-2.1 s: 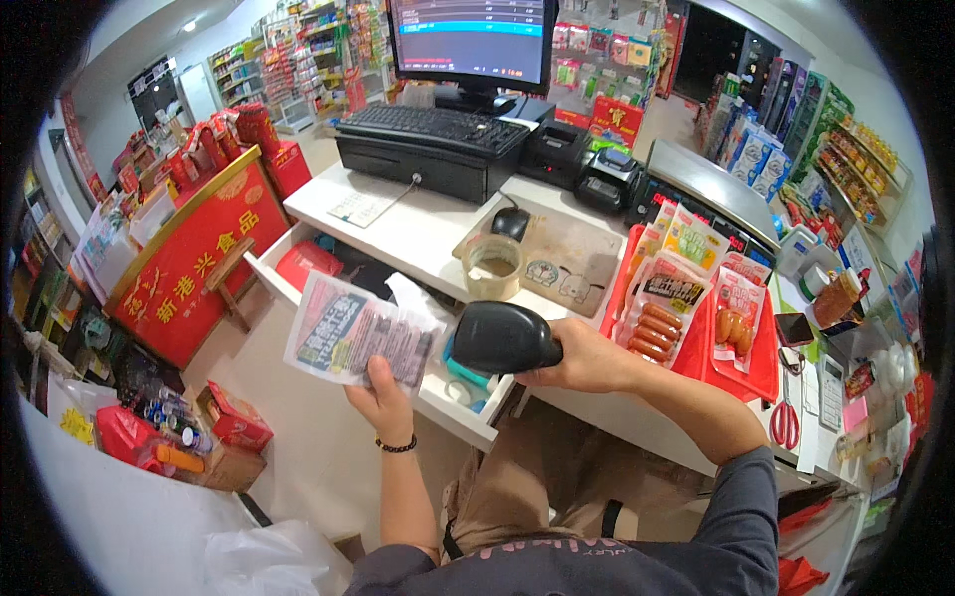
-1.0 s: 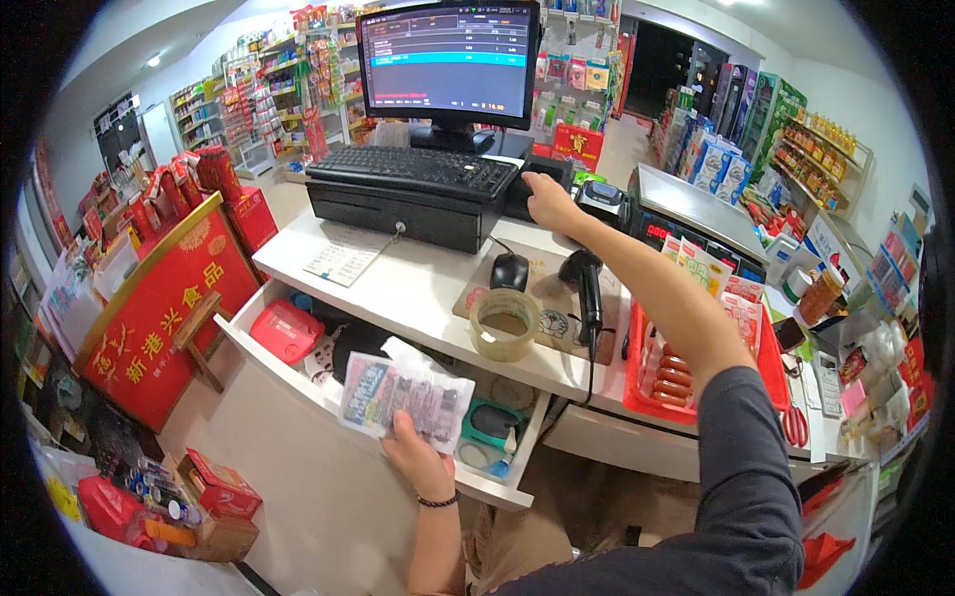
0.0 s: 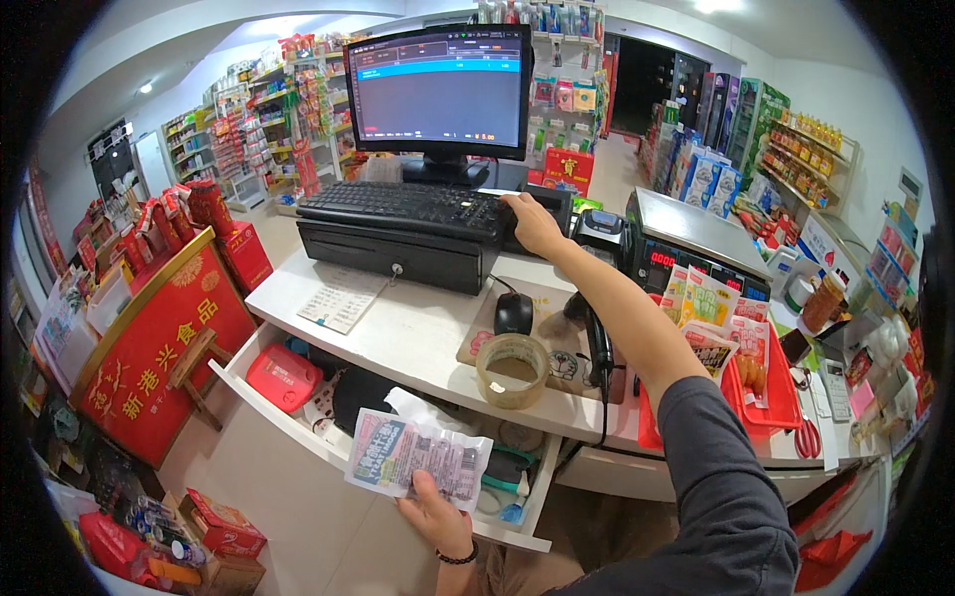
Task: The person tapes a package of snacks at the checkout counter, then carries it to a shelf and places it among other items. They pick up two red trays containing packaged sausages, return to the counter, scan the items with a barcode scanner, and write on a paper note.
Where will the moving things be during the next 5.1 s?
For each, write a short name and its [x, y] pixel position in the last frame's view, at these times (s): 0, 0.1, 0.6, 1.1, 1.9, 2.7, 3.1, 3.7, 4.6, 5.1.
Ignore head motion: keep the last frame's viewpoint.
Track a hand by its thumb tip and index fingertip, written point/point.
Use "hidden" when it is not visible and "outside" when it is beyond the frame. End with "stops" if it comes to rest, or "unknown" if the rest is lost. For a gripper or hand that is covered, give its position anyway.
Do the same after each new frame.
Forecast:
black barcode scanner: [595, 337] [595, 337] [595, 337] [603, 326] [563, 460] [716, 450] [740, 425] [747, 417] [558, 472] [571, 460]
black-label sausage pack: [418, 460] [417, 461] [416, 456] [427, 447] [375, 432] [573, 327] [578, 341] [587, 363] stops
yellow sausage pack: [707, 301] [707, 301] [707, 301] [707, 301] [707, 301] [707, 301] [707, 301] [702, 241] [361, 425] [371, 398]
left hand: [416, 475]/[406, 460] [416, 474]/[406, 460] [412, 469]/[405, 451] [417, 460]/[418, 446] [382, 451]/[370, 420] [555, 319]/[532, 297] [650, 301]/[648, 283] [660, 215]/[658, 218] [341, 371]/[357, 362] [366, 347]/[389, 338]
right hand: [520, 221]/[502, 201] [522, 222]/[503, 202] [561, 244]/[567, 213] [568, 317]/[572, 321] [550, 463]/[543, 438] [626, 485]/[631, 450] [644, 472]/[643, 439] [650, 465]/[647, 431] [535, 479]/[526, 459] [536, 467]/[529, 451]

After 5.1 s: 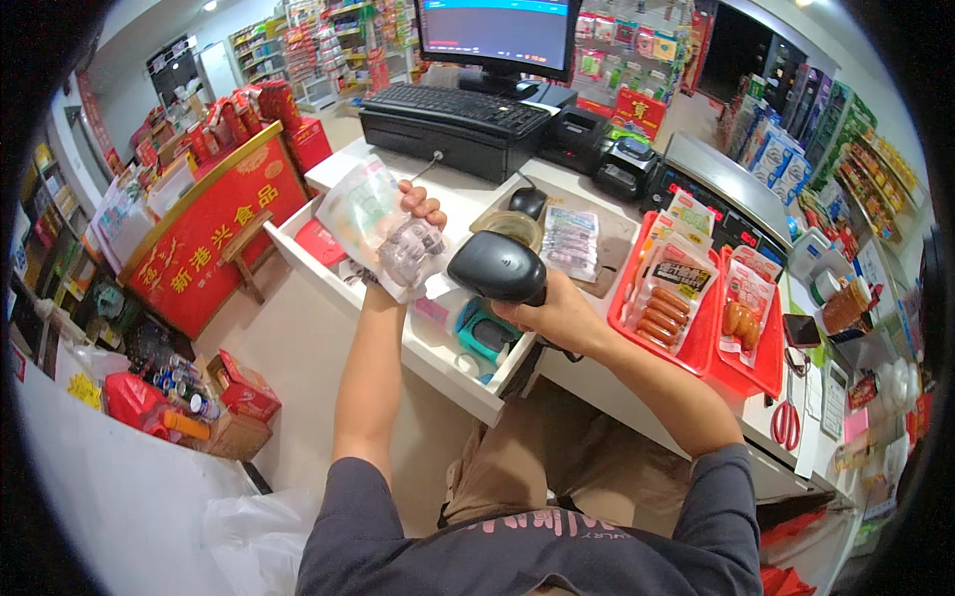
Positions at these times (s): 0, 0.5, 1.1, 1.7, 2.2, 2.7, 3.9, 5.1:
black barcode scanner: [497, 270] [529, 364] [592, 327] [625, 376] [617, 359] [534, 292] [482, 258] [564, 350]
yellow sausage pack: [382, 228] [563, 188] [585, 225] stops
pink sausage pack: [743, 314] [743, 314] [743, 314] [724, 312] [749, 166] [370, 241] [353, 287] [604, 218]
left hand: [389, 195]/[407, 189] [534, 153]/[538, 164] [686, 192]/[686, 182] [720, 274]/[713, 261] [665, 84]/[673, 81] [330, 173]/[360, 146] [304, 232]/[314, 217] [577, 167]/[571, 158]
right hand: [497, 310]/[498, 302] [545, 395]/[542, 364] [581, 371]/[589, 322] [611, 407]/[628, 353] [601, 398]/[612, 347] [534, 334]/[530, 289] [485, 299]/[485, 276] [569, 382]/[566, 340]

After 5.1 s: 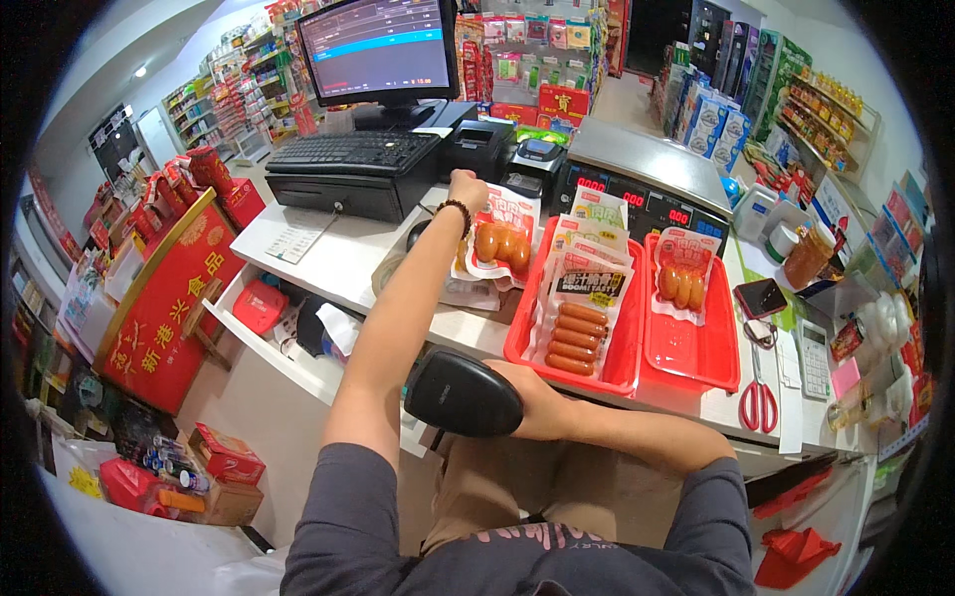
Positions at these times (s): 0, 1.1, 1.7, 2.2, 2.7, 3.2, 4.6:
black barcode scanner: [463, 393] [469, 377] [466, 371] [455, 268] [466, 228] [445, 225] [432, 233]
pink sausage pack: [503, 237] [528, 228] stops
roll of clear tape: [389, 277] [389, 277] [389, 277] [389, 277] [412, 284] [370, 260] [361, 262]
left hand: [479, 185]/[472, 177] [432, 163]/[422, 143] [430, 162]/[417, 143] [416, 179]/[409, 153] [424, 312]/[412, 280] [375, 279]/[367, 269] [672, 390]/[694, 367]
right hand: [475, 425]/[462, 384] [475, 415]/[466, 373] [473, 411]/[463, 362] [440, 312]/[450, 270] [449, 212]/[456, 222] [446, 219]/[452, 213] [776, 368]/[792, 366]

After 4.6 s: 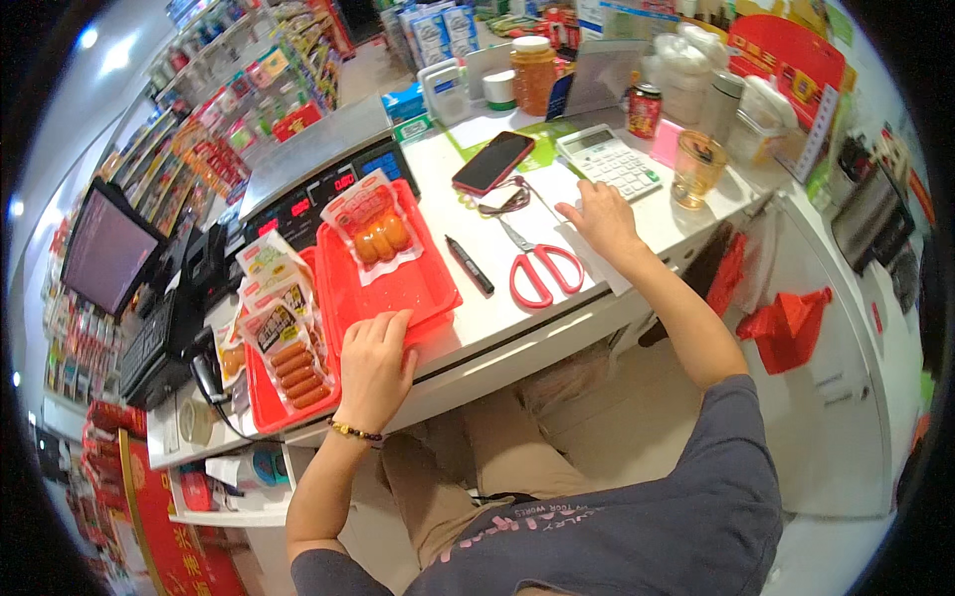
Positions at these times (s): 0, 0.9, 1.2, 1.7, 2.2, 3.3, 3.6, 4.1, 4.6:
pink sausage pack: [373, 226] [373, 226] [373, 226] [373, 226] [373, 226] [373, 226] [373, 226] [375, 222] [328, 193]
bunch of black-label sausage packs: [289, 358] [289, 358] [296, 353] [285, 363] [278, 384] [250, 282] [390, 240] [418, 279] [439, 278]
left hand: [410, 348]/[405, 315] [268, 339]/[242, 318] [278, 325]/[250, 298] [257, 347]/[251, 342] [279, 421]/[264, 403] [252, 279]/[237, 243] [393, 276]/[356, 211] [391, 313]/[388, 262] [402, 307]/[383, 283]
right hand: [558, 210]/[581, 191] [465, 216]/[467, 207] [350, 260]/[353, 252] [290, 300]/[294, 296] [293, 322]/[288, 320] [240, 228]/[236, 224] [389, 217]/[380, 213] [383, 190]/[395, 161] [350, 134]/[350, 132]

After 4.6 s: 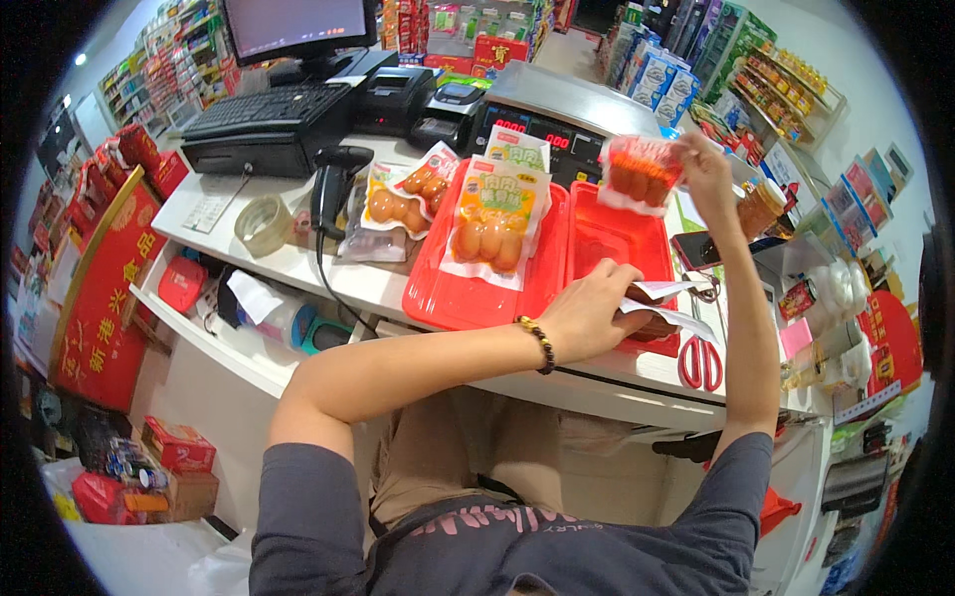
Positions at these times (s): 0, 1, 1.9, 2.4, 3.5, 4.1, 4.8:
black-label sausage pack: [373, 240] [373, 240] [373, 240] [393, 235] [315, 152] [481, 279] [462, 292]
yellow sausage pack: [392, 204] [392, 204] [392, 204] [392, 204] [453, 124] [522, 237] [478, 243]
pink sausage pack: [430, 177] [430, 177] [442, 134] [522, 227] [519, 244] stops
pink sausage pack: [640, 174] [487, 251] [487, 251] [487, 251] hidden hidden hidden
bunch of black-label sausage packs: [660, 313] [650, 307] [624, 285] stops
left hand: [640, 316]/[634, 283] [611, 317]/[620, 250] [376, 225]/[369, 219] [374, 202]/[363, 190] [347, 189]/[306, 149] [477, 294]/[455, 243] [415, 229]/[429, 232]
right hand: [676, 148]/[673, 145] [452, 159]/[449, 153] [454, 97]/[451, 97] [517, 169]/[502, 170] [461, 80]/[450, 80] [460, 148]/[443, 138] [524, 310]/[513, 270]

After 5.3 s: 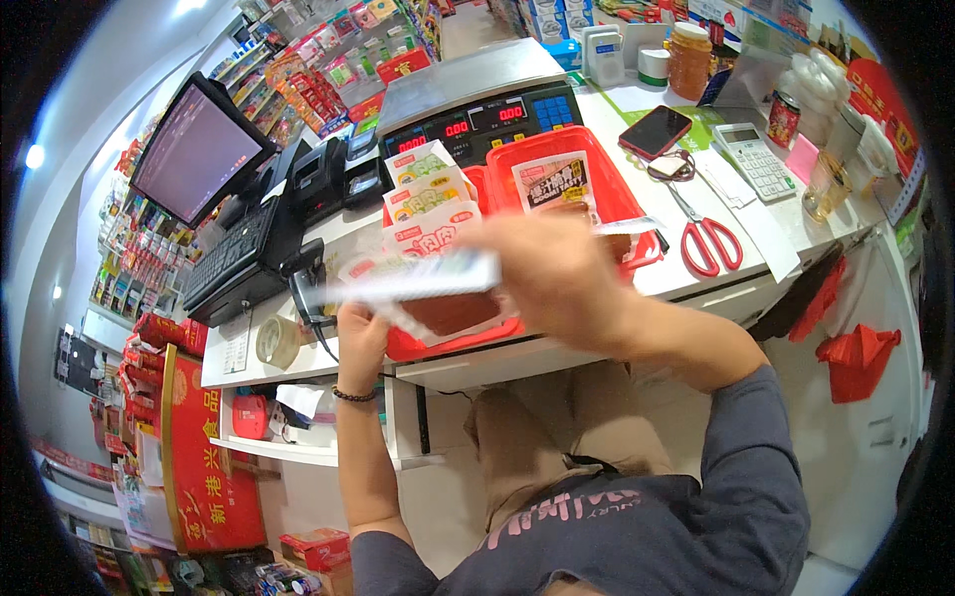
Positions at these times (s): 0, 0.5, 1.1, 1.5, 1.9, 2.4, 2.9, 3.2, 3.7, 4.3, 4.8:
black-label sausage pack: [430, 295] [576, 200] [581, 189] [575, 75] [510, 31] hidden hidden hidden hidden hidden hidden
yellow sausage pack: [373, 277] [416, 293] [408, 291] [394, 268] [353, 114] [366, 86] [389, 68] stops
pink sausage pack: [434, 238] [434, 238] [434, 238] [446, 225] [406, 86] [411, 58] [436, 42] stops
bunch of black-label sausage packs: [575, 206] [575, 206] [575, 206] [606, 132] [518, 46] [520, 33] stops
red plastic tray: [452, 276] [452, 276] [444, 273] [439, 261] [392, 127] [402, 95] [425, 82] stops
red plastic tray: [570, 197] [570, 197] [574, 212] [573, 135] [522, 68] [518, 54] stops
white paper strip: [761, 231] [761, 231] [761, 231] [761, 231] [761, 231] [761, 231] [761, 231] [761, 231] [760, 222] [781, 253] [786, 253]
left hand: [393, 299]/[393, 280] [394, 284]/[398, 281] [404, 326]/[406, 284] [386, 314]/[387, 262] [347, 167]/[352, 135] [349, 125]/[353, 112] [342, 107]/[336, 105] [474, 120]/[467, 94] [695, 198]/[706, 185] [716, 207]/[710, 197] [736, 220]/[730, 185]
right hand: [499, 262]/[464, 239] [605, 173]/[601, 166] [620, 218]/[623, 212] [629, 128]/[621, 130] [547, 52]/[556, 63] [650, 60]/[646, 63] [721, 204]/[744, 191] [716, 201]/[739, 195] [712, 199]/[739, 197] [761, 239]/[776, 222] [793, 244]/[811, 227]

